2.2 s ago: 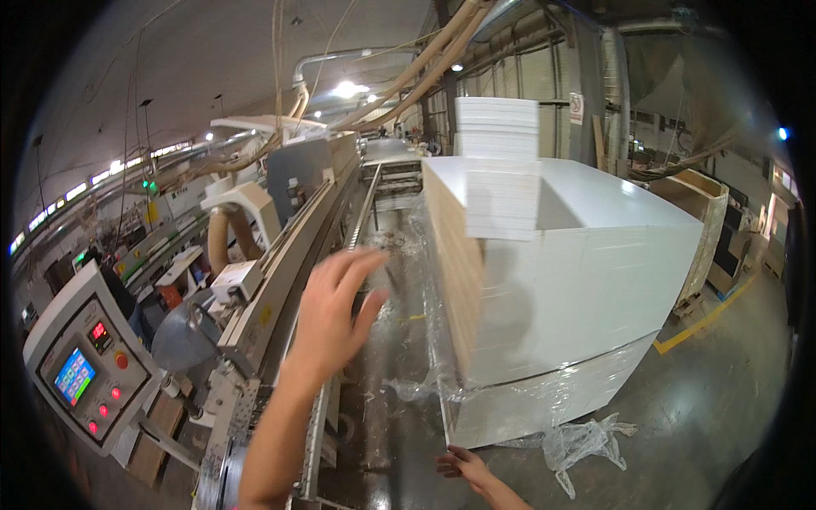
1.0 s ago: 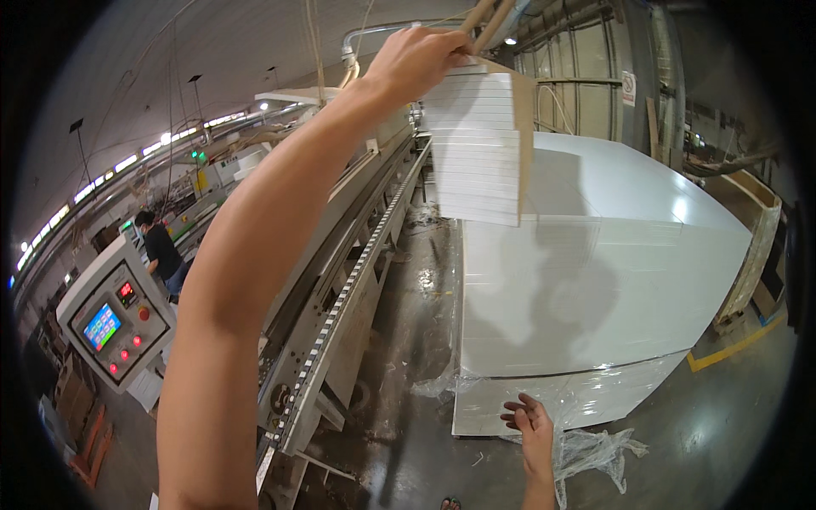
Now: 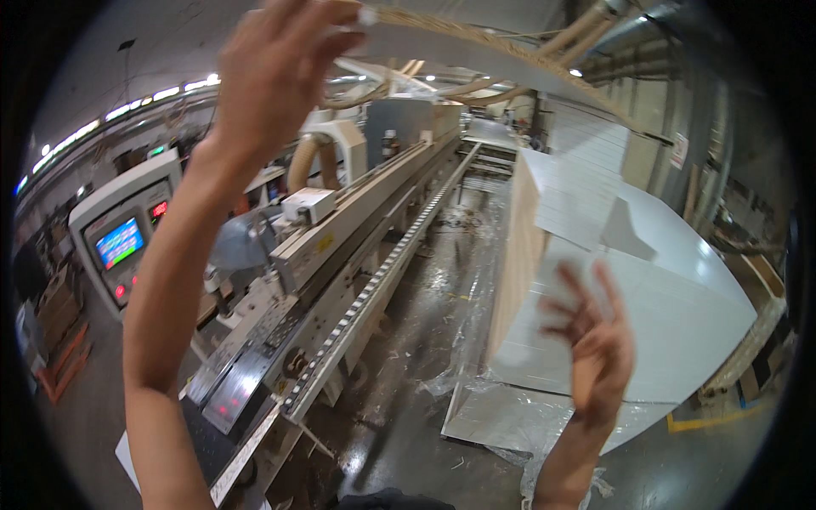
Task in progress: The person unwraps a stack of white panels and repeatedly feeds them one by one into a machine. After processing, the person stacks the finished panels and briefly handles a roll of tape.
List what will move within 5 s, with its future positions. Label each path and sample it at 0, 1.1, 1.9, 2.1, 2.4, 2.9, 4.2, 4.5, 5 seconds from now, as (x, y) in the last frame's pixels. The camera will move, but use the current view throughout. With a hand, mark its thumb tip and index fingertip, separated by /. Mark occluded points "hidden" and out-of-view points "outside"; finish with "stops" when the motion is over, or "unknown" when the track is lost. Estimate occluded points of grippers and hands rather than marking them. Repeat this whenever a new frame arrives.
white rectangular panel: (491, 54) (244, 420) (265, 380) (268, 369) (274, 349) (297, 308) hidden hidden hidden
white rectangular panel: hidden hidden hidden hidden hidden hidden (606, 111) (596, 102) (216, 184)
left hand: (359, 35)/(356, 17) (222, 489)/(207, 483) (239, 452)/(221, 444) (250, 434)/(230, 429) (268, 406)/(250, 399) (265, 418)/(258, 403) (580, 104)/(581, 93) (535, 76)/(541, 65) (71, 288)/(61, 252)
right hand: (618, 327)/(594, 265) (272, 410)/(297, 388) (288, 374)/(310, 357) (297, 358)/(317, 341) (296, 348)/(316, 352) (287, 345)/(304, 348) (523, 483)/(524, 480) (526, 438)/(523, 432) (588, 257)/(474, 192)

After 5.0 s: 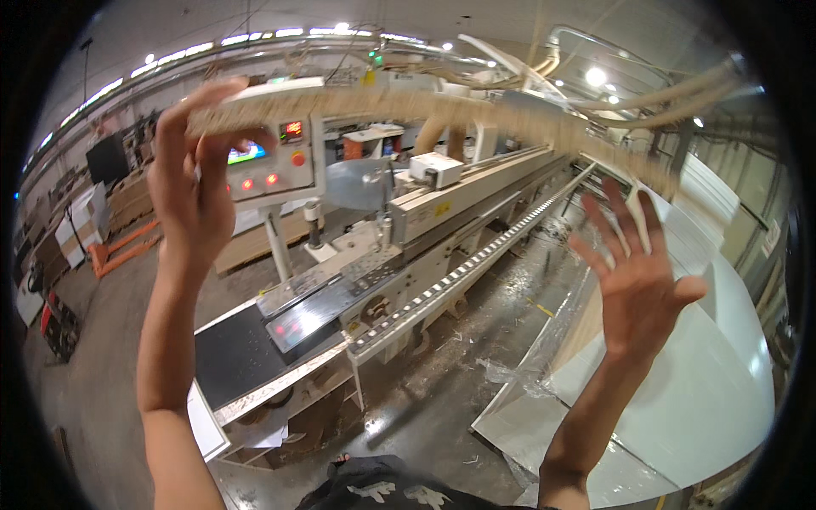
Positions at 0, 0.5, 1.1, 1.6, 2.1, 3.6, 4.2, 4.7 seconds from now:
white rectangular panel: (465, 112) (344, 348) (311, 332) (330, 318) (363, 297) hidden hidden hidden
white rectangular panel: hidden hidden hidden hidden hidden (741, 194) (729, 193) (703, 159)
left hand: (237, 139)/(240, 99) (256, 409)/(260, 405) (263, 390)/(248, 377) (274, 383)/(258, 368) (321, 348)/(304, 335) (649, 247)/(657, 228) (717, 192)/(719, 176) (676, 141)/(689, 129)
right hand: (701, 289)/(636, 209) (382, 339)/(383, 334) (326, 341)/(358, 325) (331, 335)/(371, 315) (380, 295)/(402, 288) (488, 446)/(495, 441) (542, 490)/(547, 483) (565, 444)/(571, 423)

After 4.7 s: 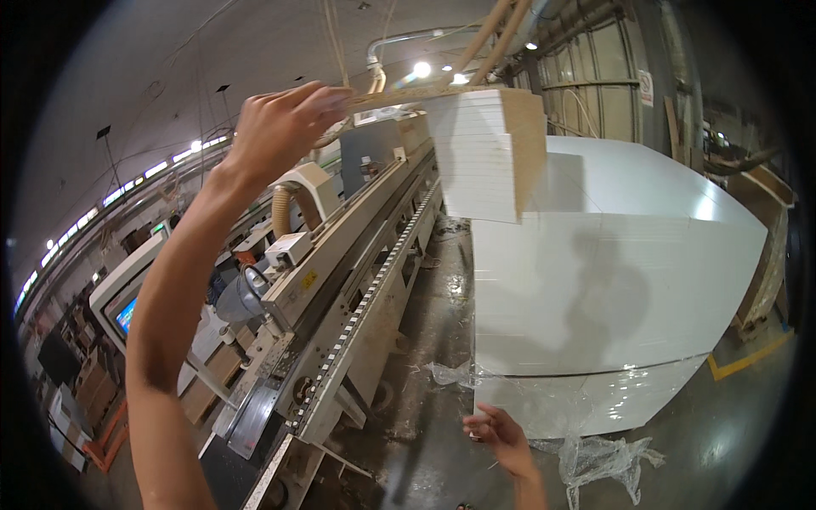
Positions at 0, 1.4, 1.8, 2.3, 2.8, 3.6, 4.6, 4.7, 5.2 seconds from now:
white rectangular panel: (414, 94) (251, 455) (255, 437) (268, 407) (281, 384) (301, 323) hidden hidden hidden
white rectangular panel: hidden hidden hidden hidden hidden hidden (502, 94) (503, 95) (482, 96)
left hand: (341, 118)/(348, 95) outside (250, 501)/(235, 497) (257, 476)/(244, 471) (279, 436)/(264, 432) (273, 429)/(271, 421) (476, 107)/(489, 96) (467, 105)/(480, 95) (460, 101)/(463, 87)
right hand: (480, 428)/(480, 405) (272, 458)/(274, 453) (271, 459)/(288, 425) (279, 431)/(297, 401) (288, 384)/(306, 389) (327, 401)/(327, 410) (519, 464)/(517, 459) (518, 461)/(516, 455) (476, 435)/(474, 420)

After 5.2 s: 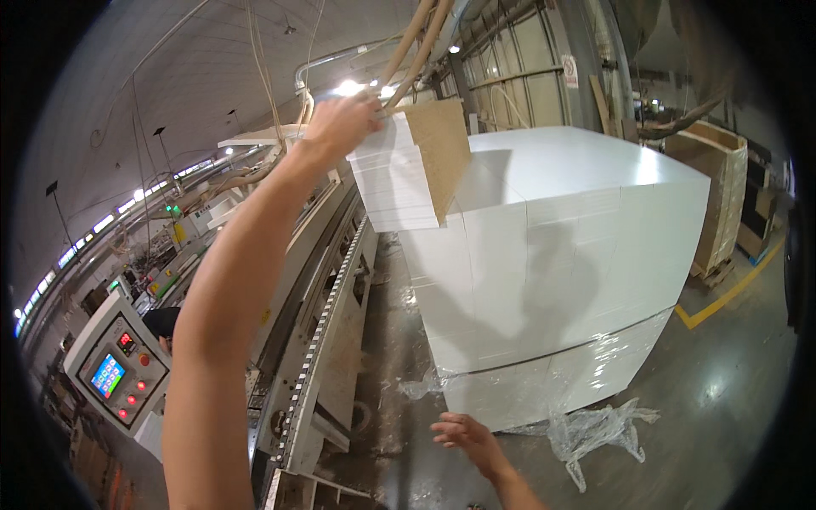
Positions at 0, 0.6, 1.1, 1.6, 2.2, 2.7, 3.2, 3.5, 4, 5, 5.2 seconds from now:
white rectangular panel: (395, 108) (223, 179) (252, 446) (259, 490) (250, 473) (259, 441) (265, 410) (262, 385) hidden hidden hidden
white rectangular panel: hidden hidden hidden hidden hidden hidden hidden hidden (347, 128) (404, 111) (400, 114)
left hand: (375, 117)/(376, 103) (167, 229)/(159, 217) outside outside outside (263, 503)/(243, 500) (273, 459)/(256, 458) (262, 470)/(253, 465) (253, 433)/(252, 426) (386, 133)/(402, 117) (375, 128)/(385, 117)
right hand: (449, 431)/(445, 417) (397, 336)/(383, 302) (320, 437)/(322, 407) (274, 481)/(278, 474) (262, 480)/(276, 447) (272, 441)/(281, 408) (269, 426)/(281, 434) (254, 399)/(266, 413) (303, 425)/(312, 424) (499, 442)/(507, 431) (480, 435)/(489, 418)

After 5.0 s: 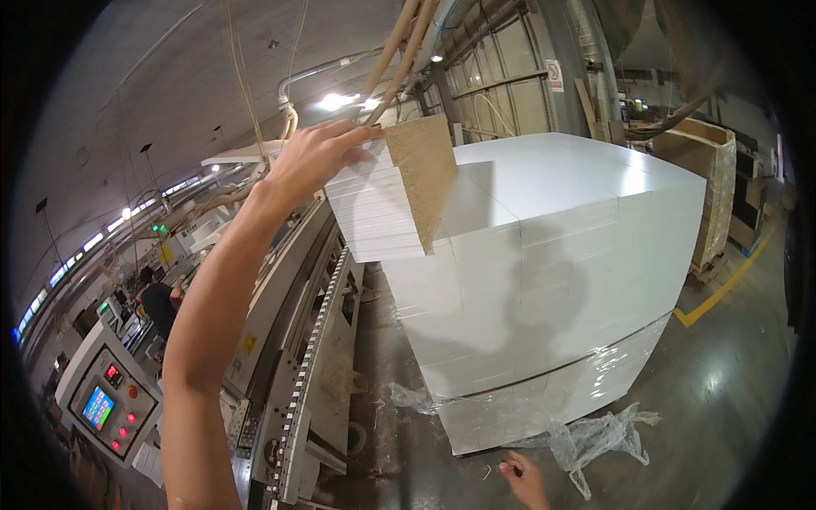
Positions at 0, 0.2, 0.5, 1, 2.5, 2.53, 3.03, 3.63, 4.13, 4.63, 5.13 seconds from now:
white rectangular panel: (383, 129) (378, 132) (340, 149) (150, 387) (258, 501) (258, 502) (254, 485) (263, 459) (273, 428) (287, 389) (294, 338)
left hand: (364, 154)/(380, 135) (351, 149)/(362, 135) (274, 183)/(278, 153) (99, 470)/(90, 459) outside outside outside outside (274, 474)/(257, 472) (253, 487)/(248, 483) (275, 394)/(271, 387)
right hand: (500, 468)/(508, 455) (480, 465)/(488, 445) (450, 452)/(446, 429) (317, 275)/(264, 245) (270, 503)/(277, 467) (269, 503)/(276, 466) (265, 489)/(278, 463) (274, 457)/(281, 426) (263, 451)/(265, 460) (268, 392)/(272, 416) (290, 361)/(289, 385)

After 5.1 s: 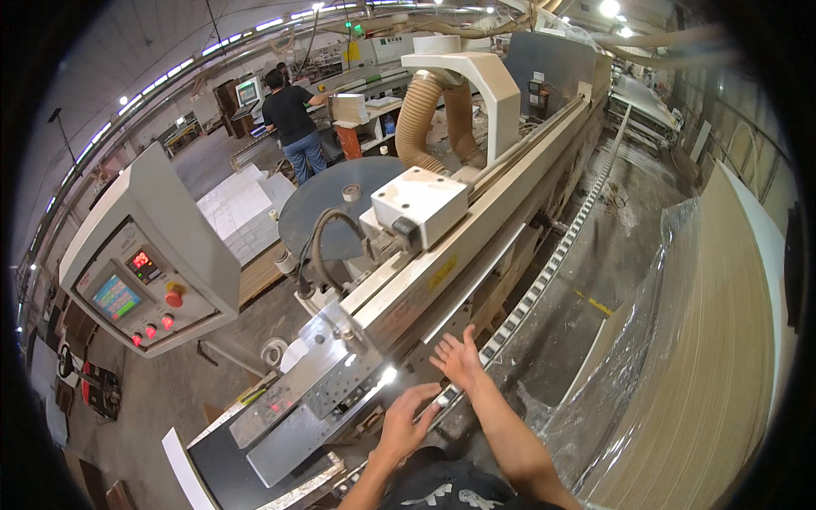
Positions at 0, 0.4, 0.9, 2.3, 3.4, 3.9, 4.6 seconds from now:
left hand: (435, 406)/(435, 390) (487, 320)/(487, 308) (539, 183)/(540, 170) (527, 154)/(510, 162) (526, 160)/(512, 164) stops
right hand: (475, 325)/(444, 336) (570, 311)/(539, 317) (600, 240)/(589, 247) (560, 125)/(548, 134) (562, 125)/(550, 135) (561, 125)/(549, 134) (555, 126)/(547, 132)

